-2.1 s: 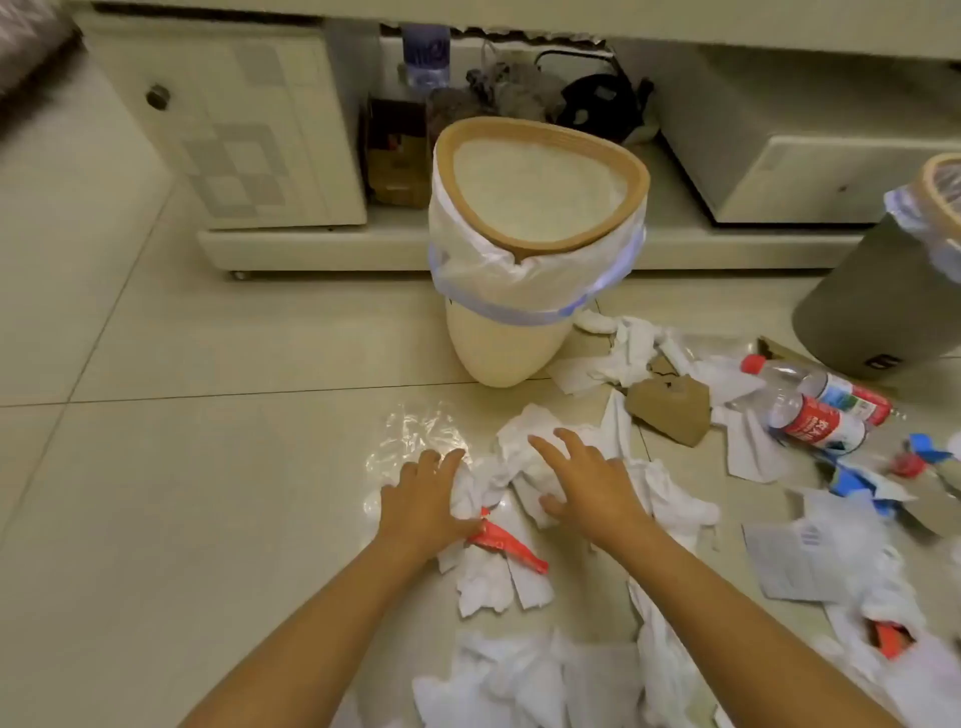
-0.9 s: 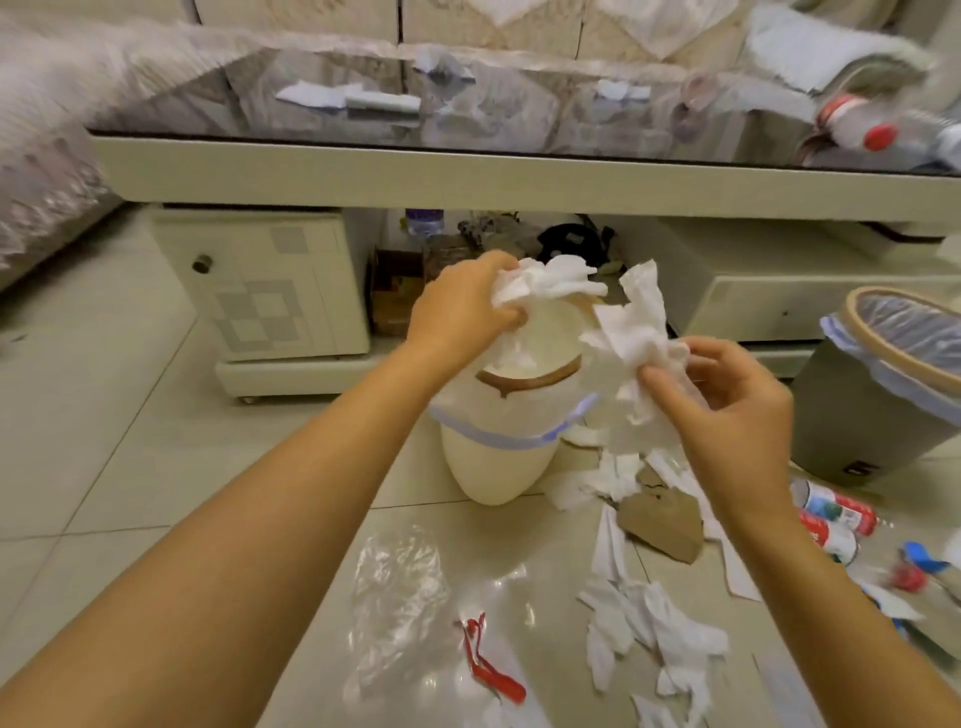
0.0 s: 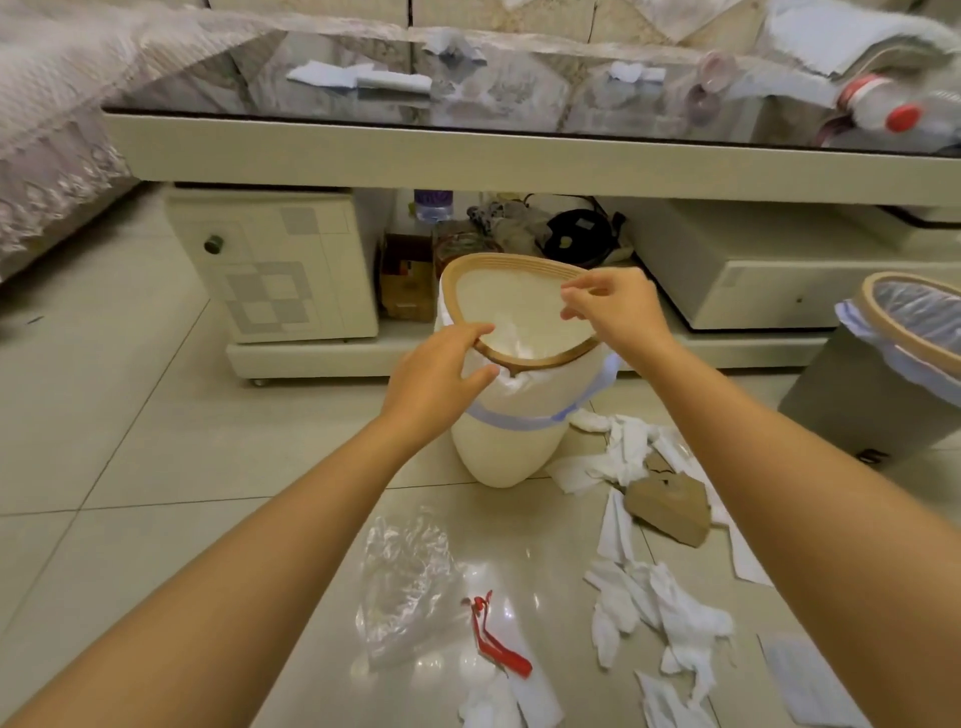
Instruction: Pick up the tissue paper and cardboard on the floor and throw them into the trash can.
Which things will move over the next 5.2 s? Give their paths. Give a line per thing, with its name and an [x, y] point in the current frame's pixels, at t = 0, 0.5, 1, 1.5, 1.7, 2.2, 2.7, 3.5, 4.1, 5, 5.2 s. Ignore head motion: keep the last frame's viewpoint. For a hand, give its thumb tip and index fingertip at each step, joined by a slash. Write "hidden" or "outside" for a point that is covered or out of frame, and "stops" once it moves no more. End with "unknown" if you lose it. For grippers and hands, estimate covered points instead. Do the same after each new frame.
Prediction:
bunch of white tissue strips: [653, 603] [653, 603] [644, 592] [692, 480] [676, 313] [586, 288] hidden hidden hidden hidden hidden
brown cardboard piece: [668, 506] [668, 506] [668, 506] [668, 506] [668, 506] [668, 506] [668, 506] [654, 508] [662, 512] [702, 268] [637, 214]
small white tissue piece: [578, 473] [578, 473] [578, 473] [578, 473] [578, 473] [578, 473] hidden hidden [605, 495] [609, 284] [559, 275]
left hand: [498, 360]/[490, 317] [575, 514]/[587, 462] [618, 639]/[637, 541] [649, 510]/[647, 482] [605, 334]/[603, 306] [515, 286]/[499, 230] [642, 428]/[647, 401] [642, 523]/[622, 504] [604, 509]/[601, 493] [613, 289]/[600, 272] [555, 274]/[533, 250]
right hand: [567, 285]/[558, 289] [638, 538]/[632, 522] [615, 621]/[632, 562] [682, 501]/[679, 486] [650, 348]/[653, 335] [581, 264]/[583, 254] [719, 435]/[709, 424] [656, 537]/[668, 484] [674, 539]/[666, 526] [698, 283]/[701, 266] [633, 226]/[630, 214]

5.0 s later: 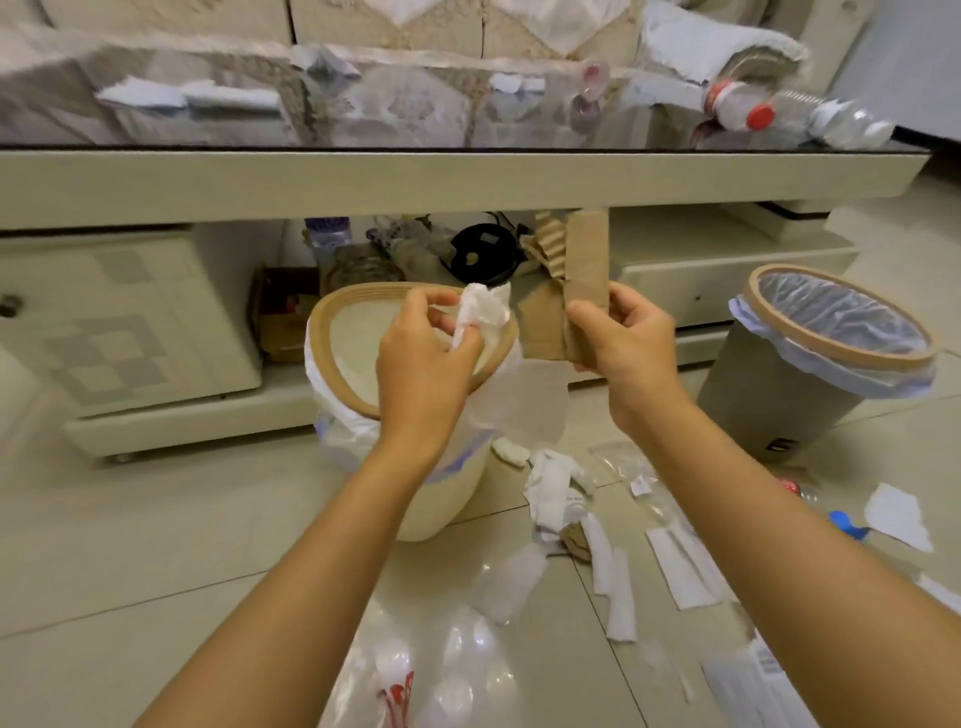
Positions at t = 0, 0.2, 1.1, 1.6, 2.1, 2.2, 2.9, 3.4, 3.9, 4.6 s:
brown cardboard piece: [565, 288] [483, 231] hidden hidden hidden hidden hidden hidden hidden hidden
small white tissue piece: [478, 311] [428, 303] hidden hidden hidden hidden hidden hidden hidden hidden
crumpled white tissue bunch: [553, 486] [553, 486] [553, 486] [553, 486] [553, 486] [553, 486] [548, 527] [572, 527] [588, 565] [562, 524]
folded tissue with cardboard scrap: [683, 566] [683, 566] [683, 566] [683, 566] [683, 566] [683, 566] [623, 565] [670, 557] [653, 564] [610, 528]
left hand: [479, 318]/[463, 299] [419, 305]/[393, 279] [395, 313]/[394, 283] [528, 515]/[548, 491] [512, 576]/[567, 489] [509, 576]/[562, 492] [545, 529]/[532, 527] [576, 512]/[577, 508] [599, 545]/[587, 510] [576, 497]/[567, 487]
right hand: [570, 302]/[569, 283] [491, 245]/[486, 232] [470, 337]/[488, 309] [573, 504]/[569, 483] [571, 574]/[569, 519] [567, 568]/[566, 517] [612, 539]/[621, 511] [674, 546]/[678, 530] [645, 569]/[663, 536] [609, 516]/[618, 477]

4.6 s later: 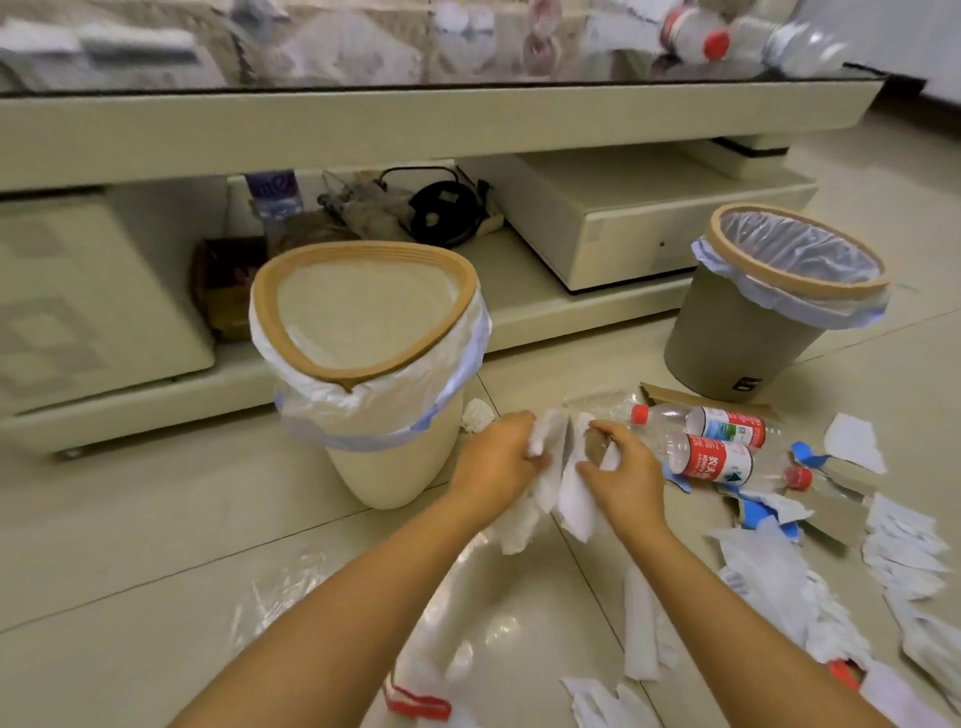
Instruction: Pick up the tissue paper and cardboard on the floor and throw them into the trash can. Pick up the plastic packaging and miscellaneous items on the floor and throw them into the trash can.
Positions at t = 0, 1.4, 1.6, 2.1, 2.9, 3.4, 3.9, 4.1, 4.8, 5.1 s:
clear plastic wrapper: [278, 600] [278, 600] [278, 600] [320, 633] [355, 680] [359, 625] [324, 419] [309, 291] hidden hidden
red plastic strip: [414, 701] [414, 701] [414, 701] [399, 692] hidden hidden [447, 450] [454, 390] [413, 310] [396, 320]
torn white tissue: outside outside outside outside outside [471, 632] [420, 487] [421, 429] [397, 289] [353, 348]
left hand: [548, 445]/[539, 437] [319, 293]/[305, 270] [312, 424]/[291, 375] outside/[312, 625] outside [308, 644]/[301, 644] [294, 447]/[275, 438] [275, 327]/[266, 302] [313, 279]/[268, 247] [324, 323]/[297, 272]
right hand: [581, 461]/[588, 423] [363, 276]/[371, 264] [314, 432]/[315, 425] outside/[358, 693] outside/[427, 724] [433, 649]/[427, 606] [377, 467]/[386, 424] [373, 398]/[388, 352] [352, 246]/[398, 236] [354, 227]/[381, 241]

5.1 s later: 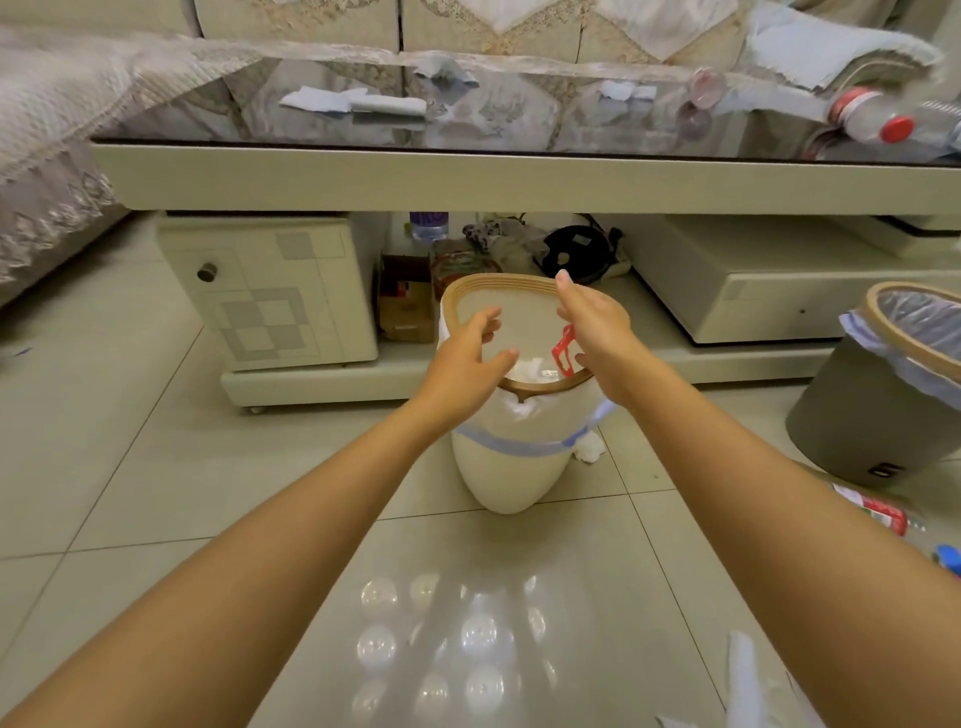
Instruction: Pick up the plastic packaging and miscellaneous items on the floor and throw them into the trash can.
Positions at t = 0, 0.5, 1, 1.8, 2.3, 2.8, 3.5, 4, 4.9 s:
long crumpled white tissue: outside outside outside outside [776, 698] [741, 663] [708, 371] [545, 368] hidden
paper label with barcode: [849, 712] [849, 712] [849, 712] [849, 712] [833, 694] [836, 684] [723, 478] [611, 332] [538, 353]
left hand: [517, 345]/[497, 301] [597, 381]/[585, 347] [773, 605]/[758, 551] outside [759, 694]/[757, 672] [728, 658]/[729, 641] [696, 383]/[674, 365] [547, 309]/[525, 272] [601, 478]/[622, 476]
right hand: [561, 273]/[564, 284] [624, 324]/[616, 310] [792, 582]/[784, 569] outside outside/[872, 660] [861, 685]/[865, 643] [754, 480]/[765, 456] [642, 323]/[646, 306] [733, 480]/[729, 473]

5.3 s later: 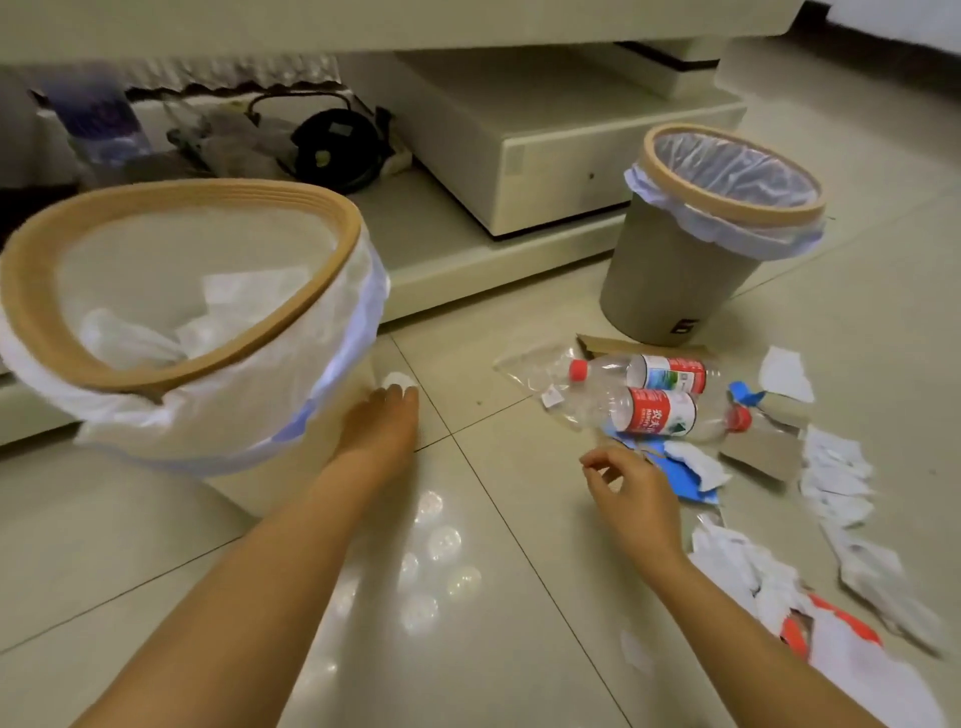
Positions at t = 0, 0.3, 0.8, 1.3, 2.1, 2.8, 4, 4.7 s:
small white tissue ball: [396, 383] [397, 383] [529, 437] [538, 488] [419, 401] [172, 290] hidden hidden
blue cardboard and plastic packaging: [685, 471] [685, 471] [651, 473] [606, 458] [489, 353] outside [178, 307] hidden
left hand: [402, 421]/[408, 393] [432, 413]/[412, 376] [529, 446]/[534, 400] [524, 494]/[533, 466] [422, 428]/[412, 380] [199, 254]/[198, 244] [85, 268]/[82, 201] outside
right hand: [588, 471]/[580, 462] [617, 489]/[636, 441] [638, 493]/[656, 453] [632, 470]/[615, 445] [516, 293]/[504, 253] outside [180, 240]/[167, 214] outside

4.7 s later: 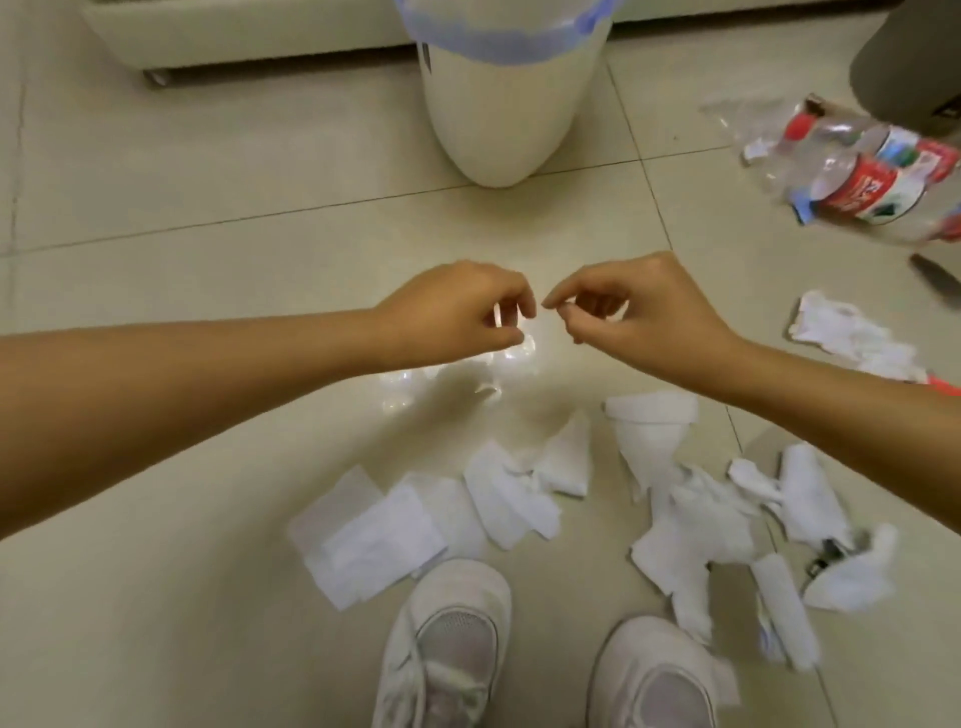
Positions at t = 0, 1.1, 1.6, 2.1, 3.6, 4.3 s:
flat white tissue sheets: [420, 525] [485, 495] [501, 475] [547, 394] [561, 355] [575, 160]
triangular white tissue sheet: [650, 432] [650, 432] [650, 432] [650, 432] [609, 399] [628, 289]
left hand: [522, 335]/[533, 318] [508, 448]/[534, 405] [493, 517]/[490, 443] [478, 387]/[483, 398] [499, 331]/[530, 317] [504, 178]/[514, 137]
right hand: [562, 308]/[541, 307] [580, 482]/[575, 401] [517, 466]/[515, 403] [600, 397]/[599, 413] [564, 443]/[619, 356] [642, 287]/[631, 261]

